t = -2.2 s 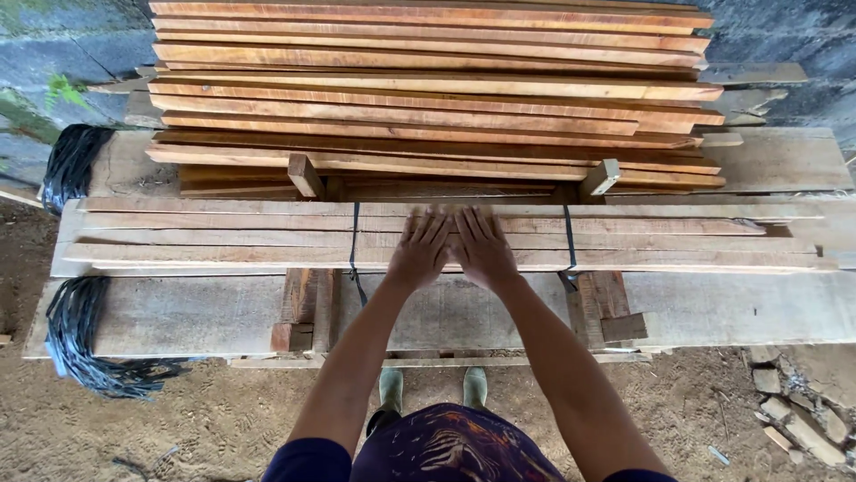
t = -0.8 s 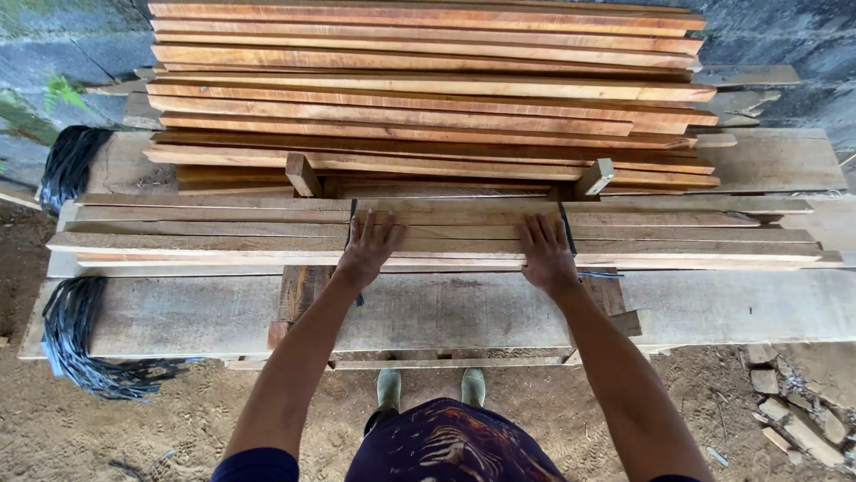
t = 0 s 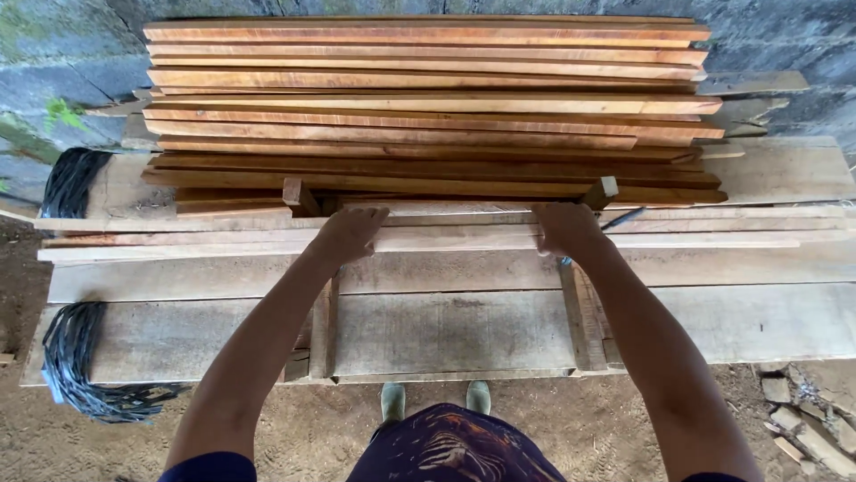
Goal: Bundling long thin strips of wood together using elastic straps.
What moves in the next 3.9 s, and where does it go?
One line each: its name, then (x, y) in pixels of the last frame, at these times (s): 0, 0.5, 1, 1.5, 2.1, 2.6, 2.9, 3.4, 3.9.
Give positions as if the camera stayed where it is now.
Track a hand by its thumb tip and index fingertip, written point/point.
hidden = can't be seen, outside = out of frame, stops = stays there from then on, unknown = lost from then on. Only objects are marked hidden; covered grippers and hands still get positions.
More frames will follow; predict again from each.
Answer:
strapped bundle of pale wood strips: (452, 230) (448, 226) (449, 232) (446, 230) (447, 230) (441, 230) (443, 230) (442, 229) (443, 270)
left hand: (369, 246)/(385, 210) (386, 226)/(383, 197) (401, 250)/(434, 203) (391, 253)/(390, 209) (424, 255)/(418, 209) (432, 253)/(416, 190) (431, 249)/(410, 210) (430, 252)/(409, 213) (432, 291)/(410, 251)
right hand: (544, 246)/(541, 217) (505, 247)/(513, 189) (477, 238)/(454, 202) (520, 250)/(519, 204) (457, 248)/(476, 212) (455, 246)/(471, 188) (456, 246)/(479, 212) (457, 249)/(482, 217) (463, 285)/(484, 256)

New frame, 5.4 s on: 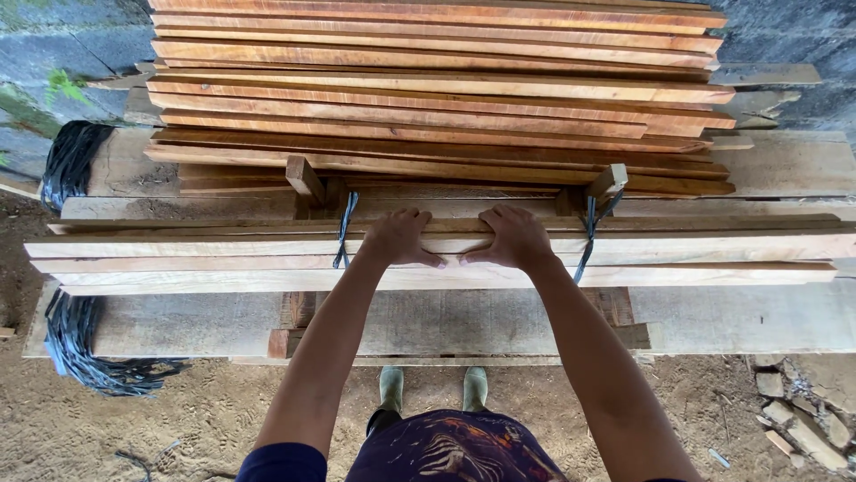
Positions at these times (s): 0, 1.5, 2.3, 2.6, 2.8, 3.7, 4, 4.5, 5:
strapped bundle of pale wood strips: (452, 257) (449, 239) (450, 235) (449, 234) stops
left hand: (440, 267)/(426, 220) (423, 242)/(417, 208) (399, 238)/(401, 212) (400, 238)/(401, 212) (399, 238)/(400, 211) (399, 229)/(397, 206) (399, 231)/(396, 208) (400, 243)/(399, 217) (411, 265)/(409, 270)
right hand: (464, 263)/(482, 220) (462, 248)/(479, 206) (497, 237)/(510, 204) (496, 237)/(509, 206) (494, 236)/(507, 206) (493, 233)/(507, 202) (494, 235)/(508, 203) (490, 221)/(505, 200) (472, 190)/(498, 201)

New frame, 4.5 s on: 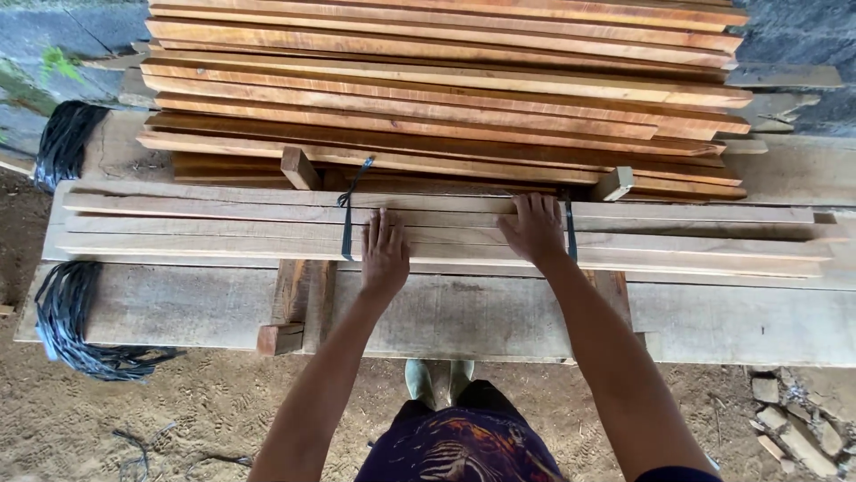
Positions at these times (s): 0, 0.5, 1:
left hand: (405, 244)/(403, 217) (415, 266)/(412, 270) (388, 264)/(379, 263)
right hand: (497, 223)/(514, 202) (480, 191)/(507, 202) (462, 189)/(490, 207)

